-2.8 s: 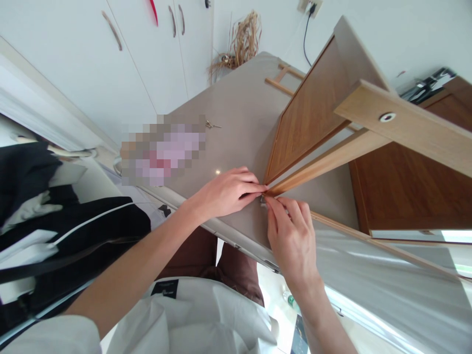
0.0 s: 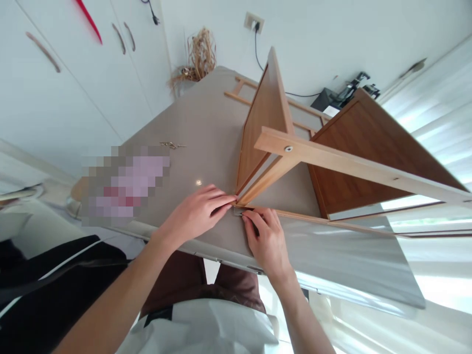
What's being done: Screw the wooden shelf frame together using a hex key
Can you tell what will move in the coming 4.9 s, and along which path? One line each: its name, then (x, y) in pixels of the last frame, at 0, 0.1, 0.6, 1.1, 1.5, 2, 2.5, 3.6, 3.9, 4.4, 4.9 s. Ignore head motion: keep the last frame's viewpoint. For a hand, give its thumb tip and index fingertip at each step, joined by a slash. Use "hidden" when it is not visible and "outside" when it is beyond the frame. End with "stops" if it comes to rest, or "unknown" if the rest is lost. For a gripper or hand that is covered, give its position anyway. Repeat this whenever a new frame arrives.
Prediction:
small metal hex key: (237, 214) (238, 214) (268, 215) (354, 236) (319, 227) (318, 227) (317, 223) (297, 215) stops
left hand: (229, 206)/(237, 201) (228, 205)/(235, 202) (235, 204)/(231, 202) (226, 197)/(219, 192) (219, 189)/(214, 183) (215, 186)/(215, 180) (220, 183)/(214, 177) (185, 135)/(182, 129) (187, 146)/(187, 141) (187, 146)/(186, 141) (176, 140)/(178, 136)
right hand: (249, 219)/(243, 215) (251, 219)/(244, 215) (275, 224)/(271, 218) (365, 251)/(358, 241) (331, 233)/(319, 225) (327, 231)/(314, 223) (327, 229)/(315, 219) (308, 220)/(297, 216) (307, 220)/(299, 208) (307, 220)/(304, 203) (307, 219)/(298, 215)

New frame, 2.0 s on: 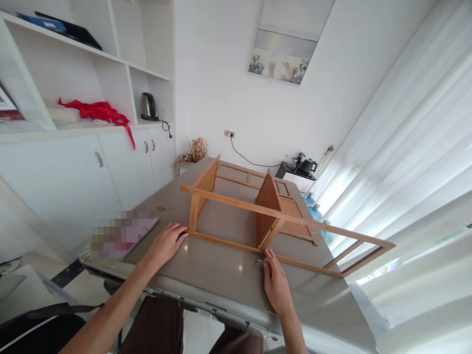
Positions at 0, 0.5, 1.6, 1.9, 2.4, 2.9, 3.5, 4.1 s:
small metal hex key: (260, 262) (259, 258) (246, 253) (246, 254) (246, 254) (246, 255) (244, 248) (270, 253)
small metal screw: hidden hidden hidden hidden hidden hidden (230, 250) (236, 235)
left hand: (186, 234)/(187, 230) (190, 232)/(187, 229) (172, 201)/(172, 197) (173, 208)/(173, 205) (173, 208)/(173, 205) (165, 205)/(167, 203) (231, 255)/(231, 254) (237, 237)/(235, 240)
right hand: (264, 263)/(259, 259) (265, 262)/(259, 256) (252, 256)/(247, 255) (252, 257)/(248, 248) (252, 256)/(251, 243) (252, 256)/(248, 254) (250, 251)/(246, 251) (271, 258)/(269, 254)

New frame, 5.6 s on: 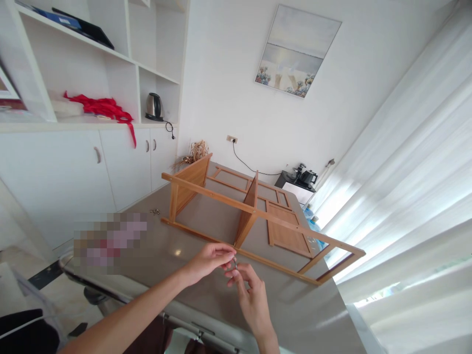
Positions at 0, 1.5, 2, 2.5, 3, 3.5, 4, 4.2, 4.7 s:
small metal hex key: (235, 265) (296, 283) hidden hidden hidden hidden hidden hidden hidden
wooden shelf panel: (285, 229) (285, 229) (285, 229) (290, 225) (303, 238) (314, 233) (313, 232) (314, 233) (319, 239)
small metal screw: (235, 258) (294, 281) hidden hidden hidden hidden hidden hidden hidden
left hand: (236, 256)/(237, 255) (300, 276)/(291, 280) (282, 231)/(278, 231) (285, 224)/(282, 223) (307, 215)/(311, 224) (331, 219)/(324, 234) (337, 223)/(332, 239) (338, 224)/(332, 240) (323, 232)/(325, 229)
right hand: (235, 272)/(230, 271) (299, 289)/(293, 285) (345, 264)/(340, 264) (326, 253)/(321, 253) (318, 255)/(310, 255) (355, 255)/(350, 254) (351, 236)/(345, 233) (348, 236)/(341, 233) (350, 236)/(340, 234)

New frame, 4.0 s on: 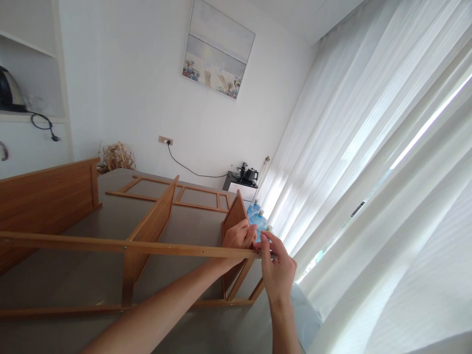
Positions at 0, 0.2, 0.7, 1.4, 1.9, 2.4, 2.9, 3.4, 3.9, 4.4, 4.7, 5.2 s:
small metal hex key: hidden hidden hidden (248, 238) (249, 236) (253, 235) hidden hidden hidden (264, 268) (262, 261) hidden
wooden shelf panel: (235, 242) (236, 242) (241, 248) (237, 240) (242, 244) (242, 249) (241, 252) (241, 249) (242, 249) (242, 246) (240, 244) (237, 242)
small metal screw: hidden hidden hidden (242, 238) (243, 236) (246, 235) hidden hidden hidden (261, 264) hidden hidden
left hand: (255, 225)/(254, 244) (256, 226)/(254, 244) (242, 241)/(247, 234) (242, 296)/(236, 279) (241, 296)/(238, 279) (243, 262)/(238, 269) (254, 263)/(249, 251) (255, 258)/(257, 259) (253, 254)/(262, 256) (255, 250)/(262, 259) stops
right hand: (265, 239)/(263, 234) (261, 241)/(258, 237) (262, 241)/(258, 238) (248, 236)/(247, 240) (249, 236)/(246, 239) (250, 236)/(248, 239) (254, 232)/(249, 235) (255, 231)/(254, 234) (277, 275)/(274, 266) (264, 278)/(264, 269) (261, 270)/(262, 263) (262, 273)/(264, 262)

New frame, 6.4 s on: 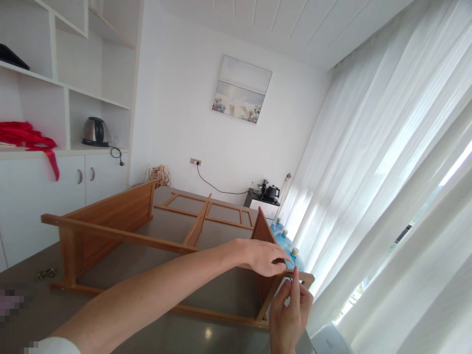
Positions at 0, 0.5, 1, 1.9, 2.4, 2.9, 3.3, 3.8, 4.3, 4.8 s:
small metal hex key: (290, 279) (291, 280) (294, 282) (292, 282) (292, 285) (293, 301) stops
wooden shelf panel: (264, 258) (263, 258) (263, 260) (262, 259) (261, 260) (262, 273) (262, 273) (266, 260) (266, 257) (269, 263)
small metal screw: hidden (288, 274) (289, 275) (290, 276) (291, 281) (292, 297) stops
left hand: (287, 267)/(292, 263) (288, 279)/(293, 264) (283, 262)/(288, 268) (283, 265)/(292, 274) (295, 276)/(284, 282) (295, 286)/(286, 291) (292, 285)/(289, 285) (285, 296)/(294, 290) (285, 293)/(288, 290) (285, 298)/(284, 293)
right hand: (285, 284)/(298, 270) (290, 285)/(295, 281) (291, 286)/(293, 282) (291, 288)/(294, 286) (294, 293)/(295, 290) (296, 309)/(294, 307) (296, 312)/(292, 309) (296, 311)/(290, 309) (293, 308)/(290, 311) (296, 311)/(290, 305)

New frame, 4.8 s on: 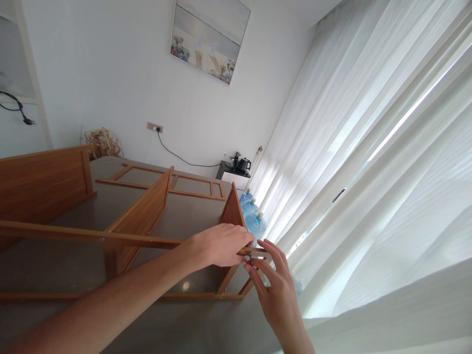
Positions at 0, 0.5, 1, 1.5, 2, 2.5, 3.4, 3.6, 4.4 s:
wooden shelf panel: (232, 229) (235, 230) (234, 236) (228, 237) stops
left hand: (244, 257)/(244, 253) (249, 259)/(250, 257) (244, 242)/(250, 249) (243, 244)/(248, 251) (251, 241)/(246, 251) (255, 245)/(246, 251) (260, 247)/(243, 251) stops

